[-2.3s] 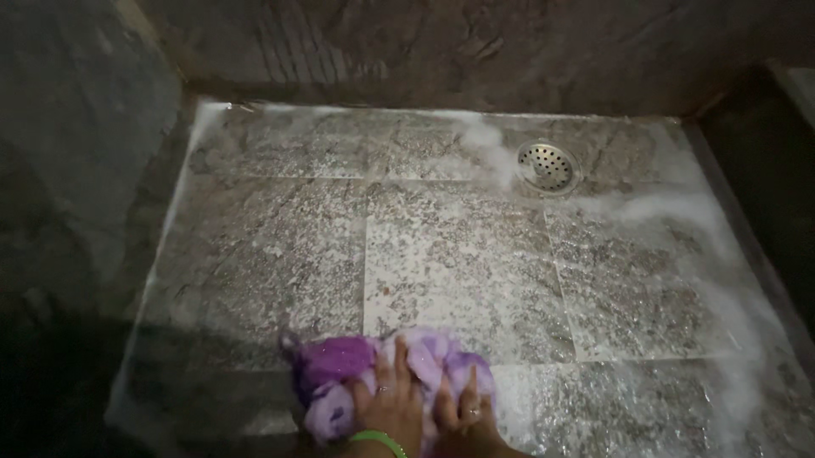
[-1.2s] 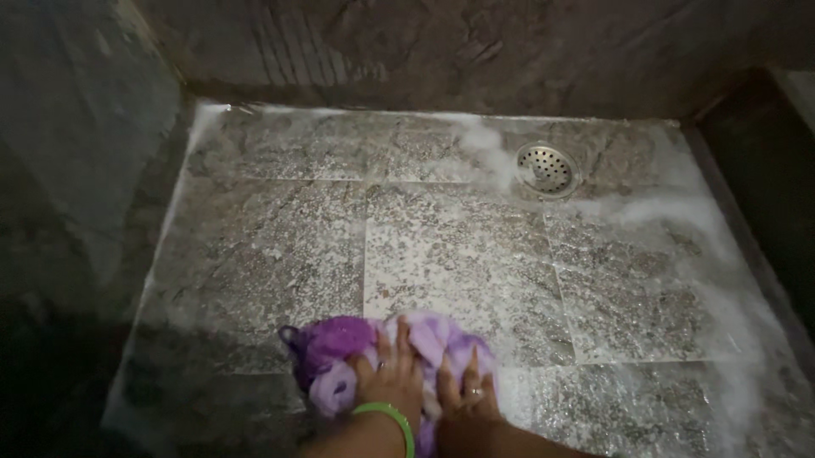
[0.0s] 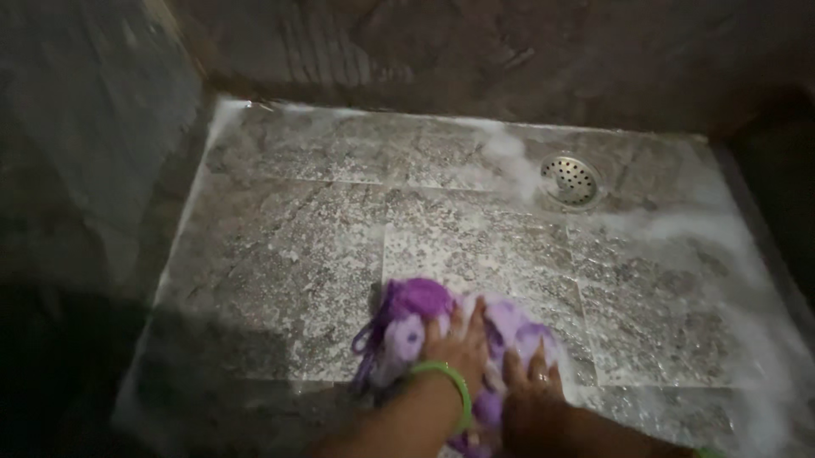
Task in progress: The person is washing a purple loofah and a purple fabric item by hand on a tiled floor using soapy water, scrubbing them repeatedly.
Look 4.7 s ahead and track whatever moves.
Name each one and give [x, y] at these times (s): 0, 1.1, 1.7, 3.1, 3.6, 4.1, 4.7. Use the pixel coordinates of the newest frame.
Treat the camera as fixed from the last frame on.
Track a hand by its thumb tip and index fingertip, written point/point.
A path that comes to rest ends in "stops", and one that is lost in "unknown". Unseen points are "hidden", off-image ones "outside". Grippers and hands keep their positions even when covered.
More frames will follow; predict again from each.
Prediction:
purple loofah and fabric bundle: [452, 346] [390, 318] [329, 365] [412, 336] [293, 326] [411, 398] [439, 411]
left hand: [464, 385]/[480, 333] [394, 387]/[407, 312] [347, 393]/[349, 346] [437, 374]/[434, 325] [299, 374]/[307, 300] [438, 393]/[441, 354] [420, 424]/[429, 357]
right hand: [490, 433]/[503, 389] [422, 386]/[415, 331] outside/[352, 376] [444, 414]/[438, 334] [323, 397]/[325, 316] [464, 438]/[472, 386] outside/[467, 382]

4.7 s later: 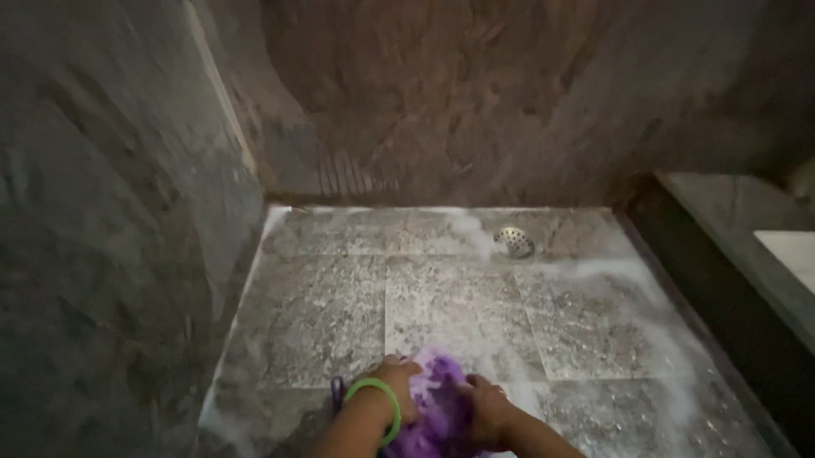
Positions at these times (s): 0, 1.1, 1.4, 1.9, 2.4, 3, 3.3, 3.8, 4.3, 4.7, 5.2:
purple loofah and fabric bundle: [427, 405] [433, 383] [502, 407] [377, 347] [484, 385] [436, 355] [471, 358] [375, 345] [461, 363] [377, 349] [486, 371]
left hand: [413, 411]/[417, 367] [454, 455]/[451, 393] outside/[492, 420] [389, 325]/[362, 301] [477, 426]/[477, 384] [457, 402]/[462, 384] [476, 374]/[489, 371] [400, 344]/[380, 317] [479, 384]/[467, 347] [387, 357]/[367, 332] [494, 415]/[488, 366]
right hand: [449, 442]/[446, 386] [476, 364]/[481, 345] [511, 373]/[534, 364] [427, 354]/[429, 355] [508, 356]/[538, 346] [485, 336]/[512, 318] [504, 339]/[522, 326] [414, 361]/[428, 348] [492, 353]/[510, 338] [404, 367]/[417, 362] [491, 357]/[515, 333]

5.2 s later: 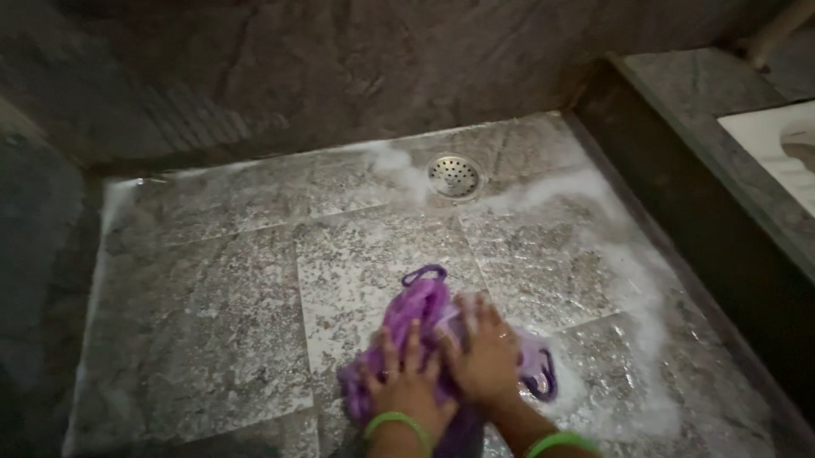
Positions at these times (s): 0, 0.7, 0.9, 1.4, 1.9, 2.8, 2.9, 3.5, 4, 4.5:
purple loofah and fabric bundle: [433, 350] [367, 346] [447, 323] [278, 340] [441, 328] [348, 327] [415, 322] [364, 362] [270, 323] [534, 365]
left hand: [448, 405]/[434, 342] [413, 362]/[373, 324] [485, 369]/[453, 312] [283, 352]/[244, 323] [448, 364]/[425, 323] [371, 347]/[332, 319] [430, 356]/[400, 315] [352, 403]/[328, 363] [294, 321]/[263, 296] [519, 398]/[513, 346]
right hand: [436, 331]/[462, 293] [446, 347]/[459, 311] [511, 334]/[529, 305] [299, 388]/[310, 334] [474, 349]/[495, 313] [413, 355]/[400, 322] [466, 349]/[468, 322] [393, 391]/[410, 346] [353, 367]/[351, 309] [577, 377]/[601, 365]

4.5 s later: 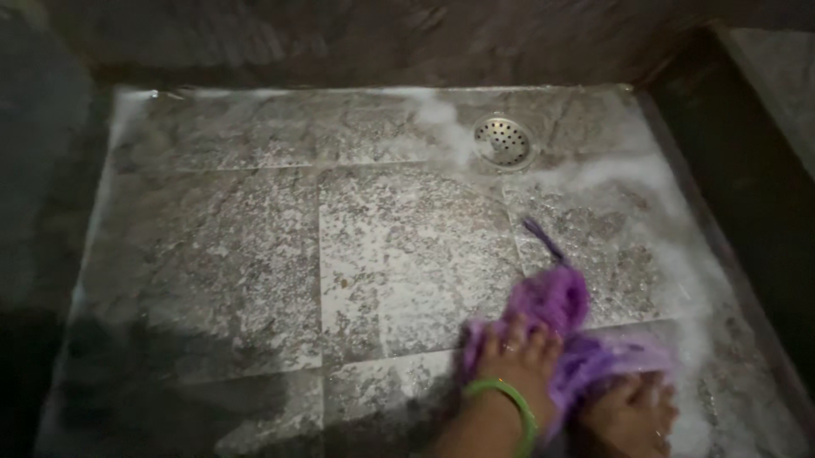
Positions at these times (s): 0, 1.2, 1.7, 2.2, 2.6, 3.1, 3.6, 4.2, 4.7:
purple loofah and fabric bundle: [567, 350] [337, 292] [379, 322] [398, 346] [421, 337] [395, 287] [333, 354] [424, 347] [363, 278]
left hand: [553, 383]/[552, 328] [367, 289]/[346, 283] [362, 252]/[395, 266] [365, 339]/[322, 299] [410, 429]/[433, 301] [405, 351]/[394, 247] [374, 437]/[331, 330] [441, 440]/[432, 339] [366, 350]/[361, 260]
right hand: [610, 368]/[635, 360] [372, 299]/[377, 295] [390, 270]/[395, 260] [390, 355]/[418, 289] [419, 410]/[441, 299] [402, 335]/[411, 240] [366, 396]/[355, 323] [440, 416]/[434, 309] [356, 329]/[371, 240]

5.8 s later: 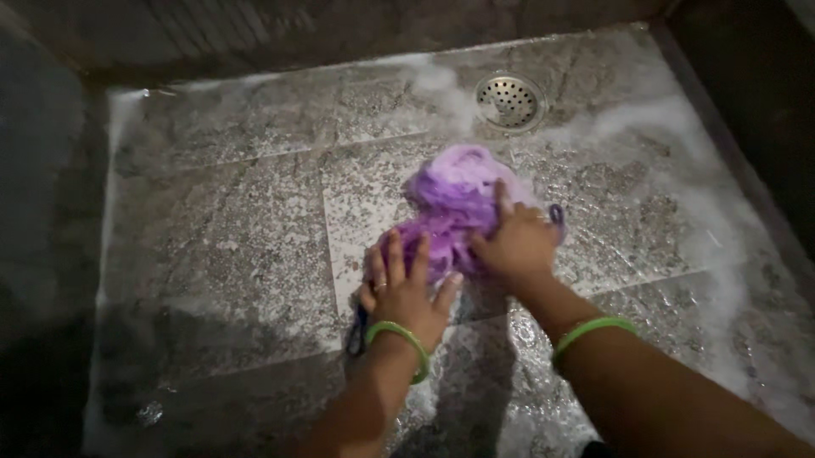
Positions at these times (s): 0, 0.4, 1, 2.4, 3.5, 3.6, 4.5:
purple loofah and fabric bundle: [452, 219] [307, 253] [434, 233] [449, 285] [318, 309] [340, 317] [333, 207]
left hand: [451, 274]/[416, 232] [282, 241]/[231, 221] [441, 281]/[436, 220] [460, 372]/[480, 277] [348, 390]/[318, 301] [379, 409]/[349, 311] [355, 265]/[347, 190]
right hand: [466, 237]/[502, 181] [301, 262]/[328, 253] [435, 236]/[468, 200] [458, 338]/[480, 288] [336, 366]/[351, 332] [365, 378]/[389, 360] [339, 247]/[363, 227]

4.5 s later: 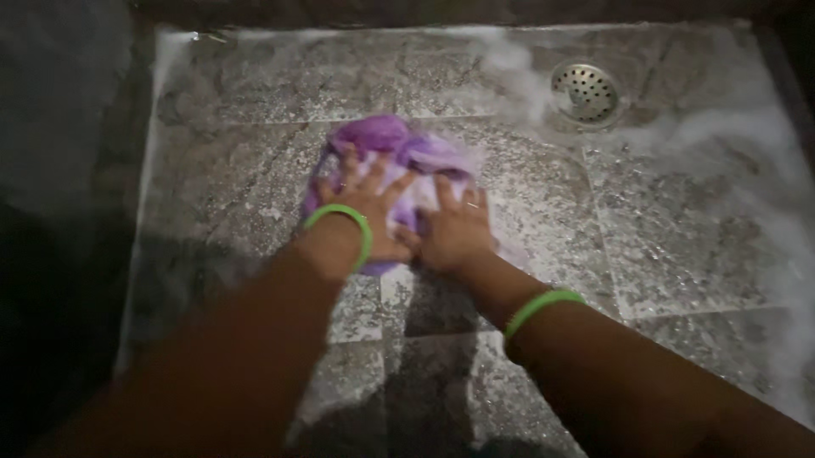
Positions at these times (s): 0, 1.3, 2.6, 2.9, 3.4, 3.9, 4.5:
purple loofah and fabric bundle: [392, 188] [423, 306] [430, 197] [583, 235] [720, 384] [544, 227] [369, 264]
left hand: [410, 255]/[410, 172] [483, 363]/[434, 309] [453, 235]/[421, 192] [609, 303]/[587, 240] [723, 437]/[721, 389] [527, 241]/[502, 252] [394, 218]/[359, 175]
right hand: [394, 232]/[416, 213] [478, 349]/[482, 306] [439, 218]/[463, 180] [587, 257]/[628, 236] [806, 390]/outside [559, 225]/[594, 212] [400, 340]/[396, 292]

